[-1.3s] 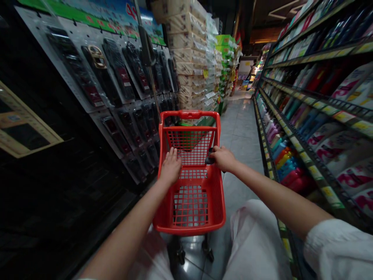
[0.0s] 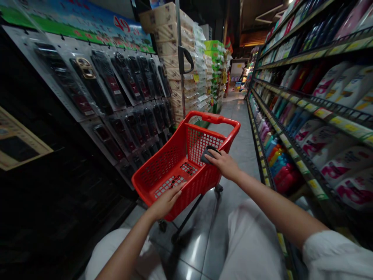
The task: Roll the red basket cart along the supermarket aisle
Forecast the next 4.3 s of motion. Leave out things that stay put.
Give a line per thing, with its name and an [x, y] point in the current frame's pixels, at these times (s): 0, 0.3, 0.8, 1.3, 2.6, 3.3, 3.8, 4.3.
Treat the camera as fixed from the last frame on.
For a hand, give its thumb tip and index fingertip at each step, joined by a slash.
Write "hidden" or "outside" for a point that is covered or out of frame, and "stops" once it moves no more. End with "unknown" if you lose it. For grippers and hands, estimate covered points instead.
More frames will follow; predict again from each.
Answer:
red basket cart: [184, 166] [186, 166] [183, 170] [180, 166] [178, 174] [179, 174] [181, 173] [183, 173]
dark gray cleaning cloth: [208, 155] [230, 140] [247, 131] [235, 129] [233, 150] [231, 157] [233, 156] [225, 161]
left hand: [183, 192]/[188, 184] [178, 194]/[184, 187] [167, 198]/[174, 189] [215, 164]/[215, 159] [214, 164]/[211, 172] [213, 164]/[211, 173] [214, 163]/[209, 172] [211, 156]/[216, 172]
right hand: [218, 159]/[207, 152] [235, 150]/[226, 140] [253, 137]/[246, 125] [238, 136]/[230, 130] [231, 158]/[235, 144] [230, 166]/[234, 149] [229, 165]/[231, 151] [225, 171]/[223, 155]

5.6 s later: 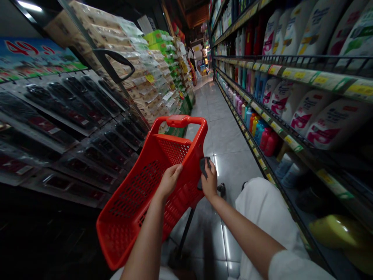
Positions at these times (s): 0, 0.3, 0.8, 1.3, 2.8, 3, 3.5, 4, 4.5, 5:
dark gray cleaning cloth: [204, 168] [199, 160] [202, 175] [202, 181] [194, 168] [197, 163] [188, 173] [187, 173] [184, 173] [189, 180]
left hand: [186, 166]/[189, 171] [185, 167]/[188, 172] [185, 167]/[187, 173] [186, 167]/[186, 174] [183, 162]/[190, 168] [181, 162]/[190, 166] [175, 181]/[181, 175] [175, 179]/[181, 175] [167, 173]/[181, 175] [166, 173]/[179, 174]
right hand: [204, 172]/[204, 158] [198, 168]/[202, 153] [201, 181]/[205, 167] [202, 189]/[205, 175] [199, 175]/[189, 163] [201, 174]/[190, 163] [194, 179]/[184, 167] [195, 178]/[182, 167] [192, 177]/[178, 171] [196, 188]/[185, 180]

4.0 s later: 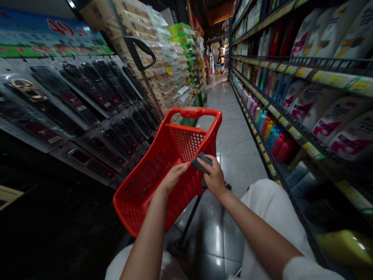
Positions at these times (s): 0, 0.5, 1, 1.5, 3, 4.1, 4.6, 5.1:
red basket cart: [170, 170] [173, 170] [172, 168] [175, 166] [176, 161] [174, 161] [176, 162] [177, 161]
dark gray cleaning cloth: [200, 163] [197, 162] [201, 170] [212, 160] [196, 166] [194, 161] [195, 168] [199, 165]
left hand: [190, 166]/[195, 163] [183, 159]/[194, 164] [181, 159]/[192, 162] [199, 160]/[199, 153] [194, 157]/[193, 151] [188, 153]/[192, 152] [195, 157]/[193, 153] [195, 157]/[193, 152]
right hand: [208, 169]/[197, 156] [204, 168]/[192, 160] [207, 179]/[197, 170] [210, 164]/[209, 155] [198, 174]/[190, 167] [196, 169]/[189, 160] [196, 178]/[187, 171] [201, 171]/[198, 160]

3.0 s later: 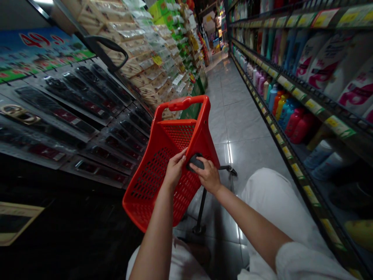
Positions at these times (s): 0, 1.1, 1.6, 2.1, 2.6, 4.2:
dark gray cleaning cloth: [195, 163] [193, 158] [194, 165] [199, 161] [212, 158] hidden
left hand: [189, 156]/[189, 148] [182, 153]/[188, 150] [189, 157]/[189, 150] [190, 156]/[189, 150] [189, 155]/[188, 149] [191, 152]/[189, 146]
right hand: [199, 171]/[189, 165] [196, 166]/[187, 158] [198, 175]/[186, 170] [203, 167]/[197, 156] [211, 161]/[214, 151] unknown

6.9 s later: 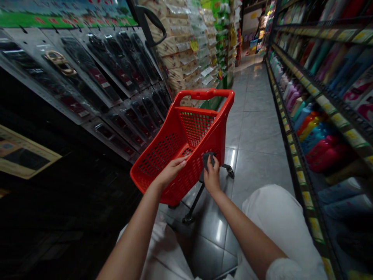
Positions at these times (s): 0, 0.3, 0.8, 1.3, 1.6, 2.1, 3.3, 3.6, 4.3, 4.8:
red basket cart: [184, 148] [183, 146] [181, 146] [180, 146] [178, 146] [179, 147] [182, 143] [181, 143] [183, 141] [184, 140]
dark gray cleaning cloth: [207, 162] [198, 166] [202, 144] [205, 138] [199, 146] [190, 160] [189, 170] [186, 175] [207, 169] [207, 163]
left hand: [192, 160]/[195, 155] [193, 160]/[196, 154] [193, 158]/[197, 155] [191, 157]/[195, 155] [181, 152]/[191, 156] [173, 148]/[192, 157] [182, 149]/[194, 155] [184, 150]/[194, 155] [192, 154]/[194, 154] [192, 154]/[195, 153]
right hand: [206, 170]/[207, 155] [201, 176]/[197, 162] [207, 154]/[197, 142] [209, 149]/[200, 137] [204, 157]/[194, 144] [198, 170]/[185, 160] [191, 180]/[184, 167] [192, 186]/[181, 176] [205, 171]/[208, 160] [205, 167]/[207, 156]

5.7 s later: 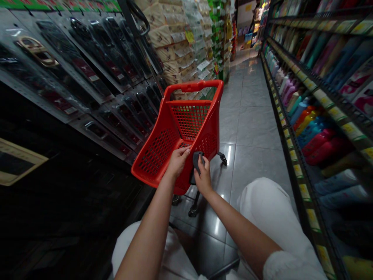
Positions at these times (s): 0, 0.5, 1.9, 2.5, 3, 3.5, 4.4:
dark gray cleaning cloth: [197, 162] [197, 166] [201, 150] [218, 149] [216, 146] [204, 151] [208, 150]
right hand: [196, 170]/[198, 156] [195, 176]/[196, 161] [202, 159]/[205, 144] [215, 154]/[219, 143] [215, 149]/[218, 140] [204, 161]/[201, 147] [207, 156]/[211, 144]

